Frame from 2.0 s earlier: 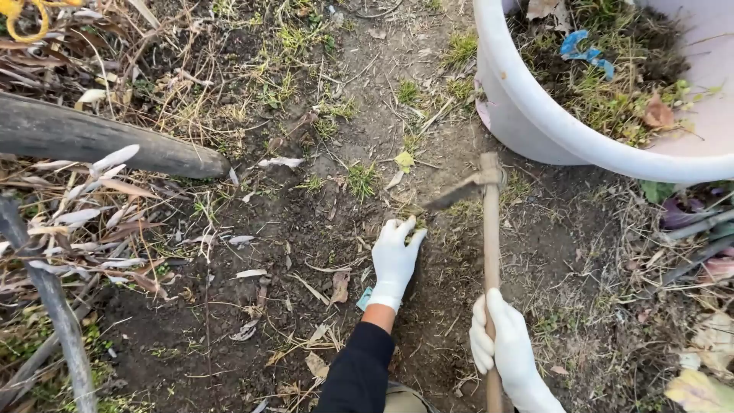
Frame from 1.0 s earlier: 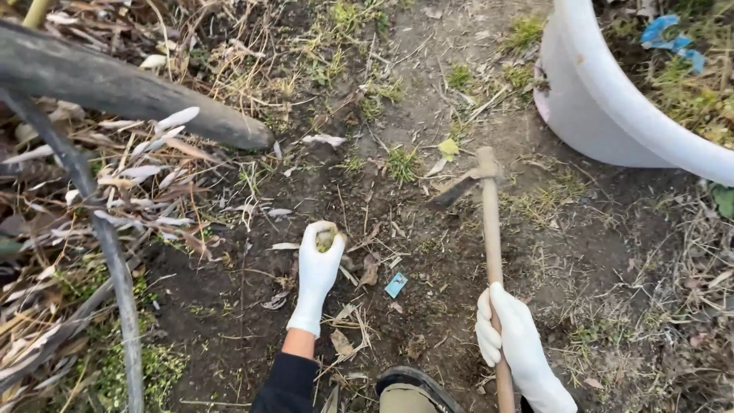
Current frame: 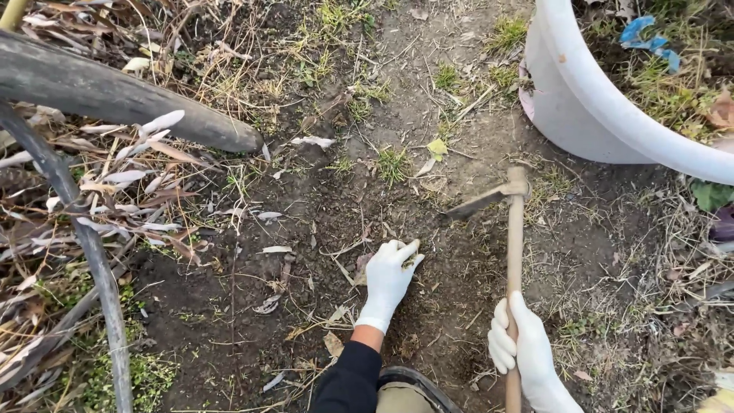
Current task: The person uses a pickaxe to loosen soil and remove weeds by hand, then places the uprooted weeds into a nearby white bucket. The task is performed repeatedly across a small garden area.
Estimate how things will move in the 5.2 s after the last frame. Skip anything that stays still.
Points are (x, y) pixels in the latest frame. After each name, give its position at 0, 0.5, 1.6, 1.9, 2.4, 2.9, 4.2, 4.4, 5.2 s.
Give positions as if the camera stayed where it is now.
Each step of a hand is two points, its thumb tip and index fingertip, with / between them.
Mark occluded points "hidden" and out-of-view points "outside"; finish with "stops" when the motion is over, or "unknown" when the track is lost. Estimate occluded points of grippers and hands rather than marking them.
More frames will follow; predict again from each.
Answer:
small wooden-handled pickaxe: (515, 255) (511, 252) (519, 230) (516, 237) (508, 242) (556, 390) outside outside outside
handful of green weeds with soil: (408, 260) hidden hidden hidden (306, 189) (292, 174) hidden hidden (534, 305)
left hand: (419, 255)/(419, 242) (404, 248)/(408, 241) (225, 219)/(233, 223) (279, 218)/(285, 210) (296, 188)/(307, 186) (305, 165)/(309, 164) outside (384, 412)/outside (528, 315)/(548, 311)
right hand: (513, 291)/(501, 326) (510, 287)/(500, 322) (520, 270)/(511, 305) (512, 280)/(513, 305) (507, 287)/(511, 310) outside outside outside outside

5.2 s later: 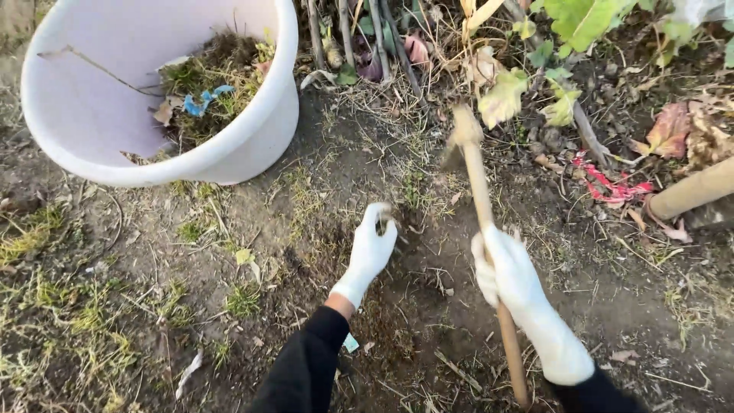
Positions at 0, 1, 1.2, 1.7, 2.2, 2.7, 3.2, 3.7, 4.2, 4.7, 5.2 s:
small wooden-handled pickaxe: (484, 212) (620, 157) (596, 185) (498, 173) (463, 184) (485, 175) (511, 189) (465, 198) (472, 194) (503, 184) (497, 166)
handful of green weeds with soil: (384, 219) (408, 198) (399, 197) (375, 194) (377, 211) (394, 205) (412, 199) (356, 203) (372, 198) (428, 208) (336, 189)
left hand: (392, 226)/(390, 210) (419, 213)/(407, 181) (432, 198)/(414, 184) (393, 185)/(390, 186) (387, 205)/(383, 207) (429, 194)/(417, 182) (416, 193)/(415, 199) (367, 200)/(364, 204) (386, 193)/(384, 184) (427, 215)/(426, 205) (350, 176)/(348, 183)
right hand: (489, 219)/(479, 260) (647, 194)/(644, 192) (608, 201)/(626, 245) (507, 182)/(511, 215) (472, 188)/(478, 217) (492, 183)/(494, 216) (511, 196)/(511, 227) (473, 196)/(483, 229) (482, 196)/(495, 232) (504, 187)/(518, 222) (498, 171)/(507, 208)

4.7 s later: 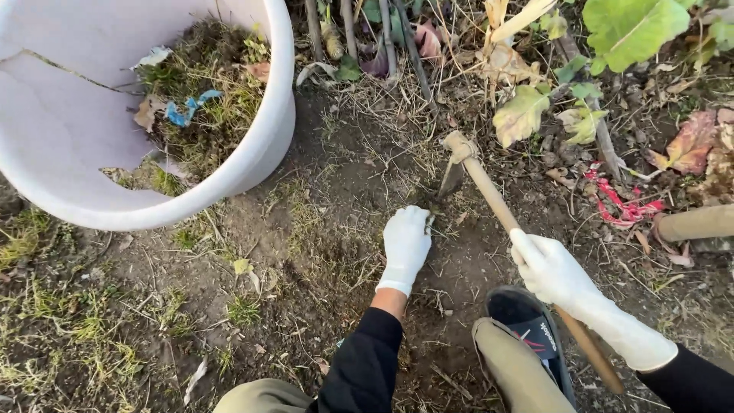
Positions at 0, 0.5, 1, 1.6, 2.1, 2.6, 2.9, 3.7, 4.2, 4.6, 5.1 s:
small wooden-handled pickaxe: (510, 224) (506, 208) (475, 226) (511, 212) (501, 251) (537, 220) (531, 231) (438, 290) (373, 273) (388, 288) (394, 270)
handful of green weeds with soil: (429, 220) (334, 206) (393, 226) (356, 213) (377, 215) (407, 223) (424, 227) (227, 315) (222, 317) (226, 315) (235, 359)
left hand: (428, 227)/(427, 217) (349, 193)/(347, 199) (400, 229)/(398, 211) (368, 201)/(362, 203) (388, 208)/(392, 198) (448, 242)/(443, 221) (423, 226)/(427, 236) (230, 311)/(227, 298) (228, 315)/(222, 299) (233, 310)/(228, 296) (248, 349)/(249, 332)
right hand: (511, 228)/(522, 266) (506, 213)/(513, 254) (489, 228)/(497, 262) (513, 216)/(517, 256) (510, 257)/(521, 295) (542, 233)/(540, 276) (539, 248)/(543, 293) (462, 341)/(466, 359) (384, 292)/(391, 330) (400, 311)/(407, 345) (418, 309)/(427, 325)

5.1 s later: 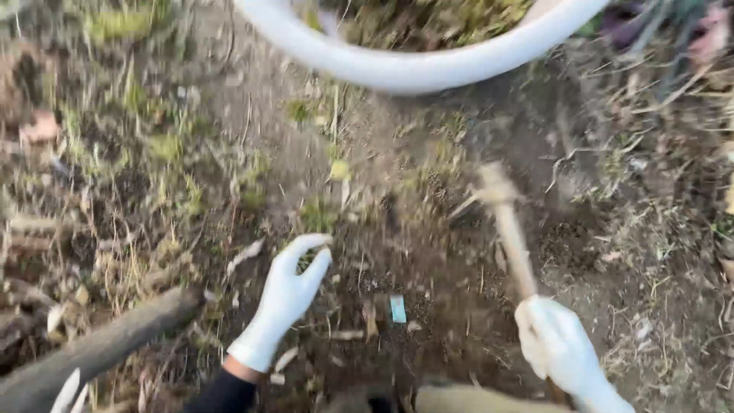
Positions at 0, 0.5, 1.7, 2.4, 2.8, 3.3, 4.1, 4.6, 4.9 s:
small wooden-handled pickaxe: (518, 264) (580, 217) (505, 245) (339, 205) (336, 205) (362, 194) (389, 171) (343, 177) (355, 224)
handful of green weeds with soil: (307, 259) (309, 232) (334, 267) (265, 270) (244, 270) (281, 249) (333, 220) (214, 282) (260, 289)
left hand: (326, 257)/(331, 239) (326, 228)/(331, 214) (351, 261)/(343, 263) (275, 256)/(271, 248) (254, 252)/(251, 243) (322, 224)/(305, 204) (328, 225)/(326, 224) (214, 279)/(207, 271) (263, 278)/(263, 272)
right hand: (526, 318)/(533, 341) (592, 268)/(577, 285) (512, 305)/(515, 322) (355, 243)/(368, 253) (349, 226)/(362, 249) (370, 214)/(381, 243) (394, 175)/(406, 206) (349, 197)/(369, 224) (363, 236)/(383, 259)

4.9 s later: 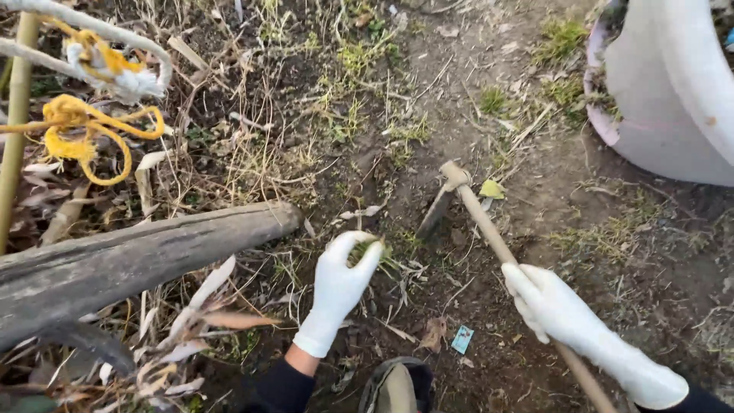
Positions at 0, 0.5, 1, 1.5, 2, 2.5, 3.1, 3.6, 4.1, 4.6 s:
small wooden-handled pickaxe: (502, 252) (542, 234) (521, 237) (496, 247) (505, 246) (408, 210) (432, 210) (487, 236) (477, 242) (488, 247)
handful of green weeds with soil: (369, 254) (350, 241) (329, 227) (402, 255) (388, 279) (346, 277) (353, 224) (344, 198) (495, 119) outside
left hand: (379, 246)/(378, 238) (427, 221)/(439, 217) (342, 218)/(341, 207) (409, 261)/(402, 231) (397, 278)/(391, 281) (356, 269)/(353, 265) (355, 228)/(344, 198) (360, 181)/(360, 177) (522, 96)/(532, 86) outside
right hand: (505, 268)/(515, 303) (539, 259)/(550, 293) (520, 260)/(535, 297) (498, 277)/(500, 307) (504, 269)/(520, 302) (416, 228)/(421, 253) (433, 236)/(435, 260) (486, 248)/(489, 279) (473, 261)/(473, 284) (485, 266)/(490, 290)

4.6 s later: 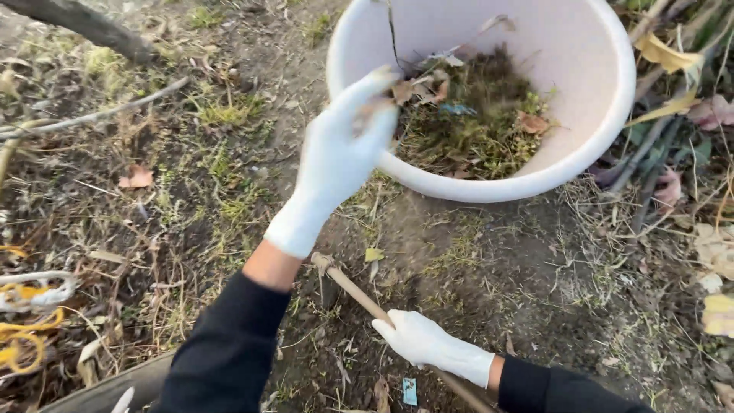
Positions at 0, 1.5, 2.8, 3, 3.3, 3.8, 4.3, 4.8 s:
small wooden-handled pickaxe: (373, 307) (367, 310) (315, 346) (313, 352) (324, 329) (319, 306) (315, 345) (336, 331)
small pinch of grass weeds: hidden hidden hidden hidden hidden (276, 408) (269, 382) (263, 358)
left hand: (391, 119)/(398, 81) (314, 113)/(306, 155) outside/(302, 405) (323, 412)/(319, 389) (316, 392)/(306, 375) outside/(281, 410) outside (275, 361)/(260, 352)
right hand: (375, 323)/(390, 341) (380, 329)/(389, 338) (319, 370)/(336, 392) (323, 367)/(339, 397) (330, 341)/(342, 369) (326, 323)/(336, 352) (322, 356)/(334, 375) (340, 343)/(353, 368)

